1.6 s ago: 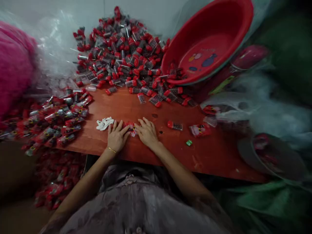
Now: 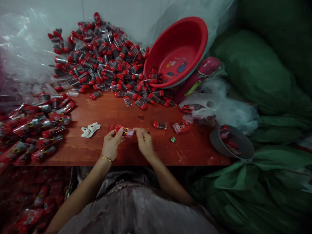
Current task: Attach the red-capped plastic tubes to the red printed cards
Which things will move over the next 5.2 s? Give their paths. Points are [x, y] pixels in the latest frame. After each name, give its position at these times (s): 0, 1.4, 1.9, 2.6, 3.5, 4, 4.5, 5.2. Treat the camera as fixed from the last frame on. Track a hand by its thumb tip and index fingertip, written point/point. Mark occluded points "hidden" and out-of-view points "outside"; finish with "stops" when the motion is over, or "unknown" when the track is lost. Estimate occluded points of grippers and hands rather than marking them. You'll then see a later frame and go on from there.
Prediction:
red-capped plastic tube: [160, 125] [136, 143] [135, 144] [132, 140] [128, 138] [130, 135] [136, 136] [140, 139]
red printed card sleeve: [126, 132] [122, 136] [123, 137] [124, 132] [123, 131] [125, 130] [135, 135] [139, 139]
left hand: [125, 129]/[122, 130] [123, 132]/[122, 133] [127, 133]/[124, 131] [126, 132]/[127, 139] [127, 128]/[129, 130] [135, 133]/[134, 130] [139, 140]/[140, 137] [142, 143]/[142, 138]
right hand: [140, 129]/[135, 132] [140, 147]/[137, 139] [139, 150]/[136, 140] [133, 145]/[134, 136] [127, 144]/[127, 134] [130, 142]/[132, 132] [141, 140]/[138, 135] [143, 141]/[140, 140]

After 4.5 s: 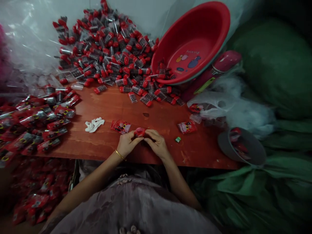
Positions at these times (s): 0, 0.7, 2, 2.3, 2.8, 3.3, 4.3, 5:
red-capped plastic tube: [140, 133] [144, 137] [125, 142] hidden hidden hidden hidden hidden
red printed card sleeve: [139, 132] [143, 136] [125, 141] hidden hidden hidden hidden hidden
bunch of tubes in red packaging: [37, 124] [37, 124] [37, 124] [37, 124] [37, 124] [42, 117] [50, 128] [29, 162]
left hand: [144, 138]/[144, 134] [146, 141]/[146, 135] [128, 146]/[130, 145] unknown
right hand: [145, 138]/[143, 132] [148, 139]/[145, 137] [144, 142]/[139, 138] [139, 110]/[135, 104] [102, 54]/[111, 53] [120, 86]/[118, 79] [63, 119]/[63, 97] [22, 166]/[33, 144]

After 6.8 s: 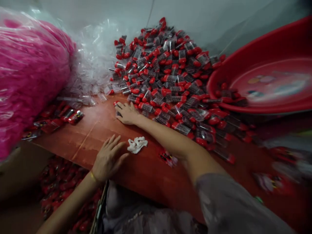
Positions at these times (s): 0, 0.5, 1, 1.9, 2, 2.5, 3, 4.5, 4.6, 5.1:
red printed card sleeve: hidden hidden [159, 155] [160, 157] [162, 157] [165, 157] [176, 165] [173, 158] [172, 161] [192, 174]
crumpled white cloth: [137, 144] [141, 144] [140, 150] [131, 152] stops
red-capped plastic tube: [119, 113] [155, 123] [157, 125] stops
left hand: [126, 154]/[126, 143] [141, 149]/[143, 143] [145, 156]/[143, 151] [162, 160]/[157, 151] [164, 161]/[159, 153] [171, 159]/[166, 161] [176, 157]/[166, 167] [174, 163]/[168, 164] [180, 165]/[175, 165] [207, 184]/[195, 177]
right hand: [118, 117]/[115, 108] [155, 128]/[151, 117] [166, 163]/[164, 157] [167, 163]/[163, 158] [167, 164]/[161, 161] [174, 166]/[167, 164] [188, 162]/[179, 163] [171, 151]/[166, 149] [183, 158]/[176, 154] [201, 179]/[193, 184]

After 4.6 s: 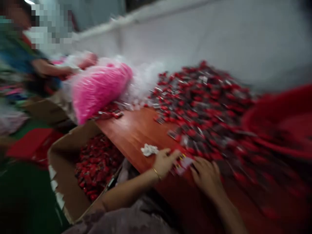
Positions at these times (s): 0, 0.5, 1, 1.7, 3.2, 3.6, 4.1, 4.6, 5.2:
red-capped plastic tube: [192, 158] [192, 158] [206, 167] [214, 199] [201, 178] [196, 177] [148, 131] [134, 126] [134, 126]
red printed card sleeve: [183, 162] [199, 177] [189, 165] [198, 176] [190, 163] [189, 166] [148, 130] [134, 125] [134, 125]
red printed card sleeve: hidden hidden hidden hidden hidden [176, 161] [178, 163] [180, 165] [199, 176]
left hand: [184, 153]/[183, 161] [205, 180]/[199, 180] [194, 161]/[187, 164] [205, 174]/[198, 175] [204, 169]/[205, 173] [206, 174]/[206, 177] [155, 133]/[158, 136] [176, 157]/[172, 152] [198, 174]/[197, 169]
right hand: [194, 168]/[189, 163] [205, 183]/[197, 188] [200, 165]/[210, 172] [214, 202]/[209, 201] unknown

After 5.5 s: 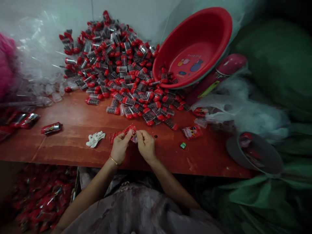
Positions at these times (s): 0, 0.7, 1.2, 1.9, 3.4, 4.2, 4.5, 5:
red-capped plastic tube: [149, 118] [151, 120] [144, 146] [138, 144] [142, 140] [145, 144] [145, 142] [154, 138]
red printed card sleeve: [132, 133] [127, 132] [135, 139] [133, 132] [136, 130] [136, 135] [141, 135] [153, 137]
left hand: [134, 131]/[134, 133] [128, 127]/[127, 132] [138, 135]/[135, 137] [139, 139]/[139, 142] [133, 134]/[136, 147] [146, 138]/[147, 139] [153, 141]/[148, 151] [149, 144]/[151, 142]
right hand: [137, 132]/[134, 137] [151, 122]/[148, 119] [146, 146]/[142, 147] [145, 142]/[140, 146] [148, 142]/[142, 146] [146, 148]/[144, 143] [150, 147]/[146, 144] [152, 142]/[152, 134]

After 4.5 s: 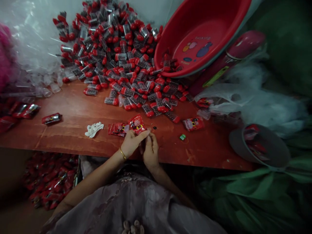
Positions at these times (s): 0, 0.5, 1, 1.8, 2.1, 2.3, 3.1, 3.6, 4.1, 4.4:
red-capped plastic tube: [142, 132] [152, 128] [148, 132] [149, 132] [152, 134] [155, 136] [165, 132] [171, 129] [169, 129] [166, 132]
red printed card sleeve: [138, 125] [150, 128] [147, 132] [148, 130] [150, 123] [155, 122] [165, 122] [155, 123] [140, 118] [141, 120]
left hand: [150, 132]/[145, 141] [146, 134]/[148, 132] [139, 137]/[143, 126] [146, 135]/[147, 129] [149, 126]/[148, 132] [155, 123]/[150, 132] [166, 122]/[164, 129] [158, 125]/[147, 133] [140, 117]/[137, 123] [142, 119]/[140, 125]
right hand: [148, 137]/[143, 134] [149, 132]/[150, 125] [143, 134]/[144, 132] [142, 134]/[142, 132] [145, 137]/[144, 135] [151, 140]/[150, 138] [169, 132]/[167, 128] [158, 131]/[152, 132] [164, 129]/[170, 130] [165, 134]/[167, 134]

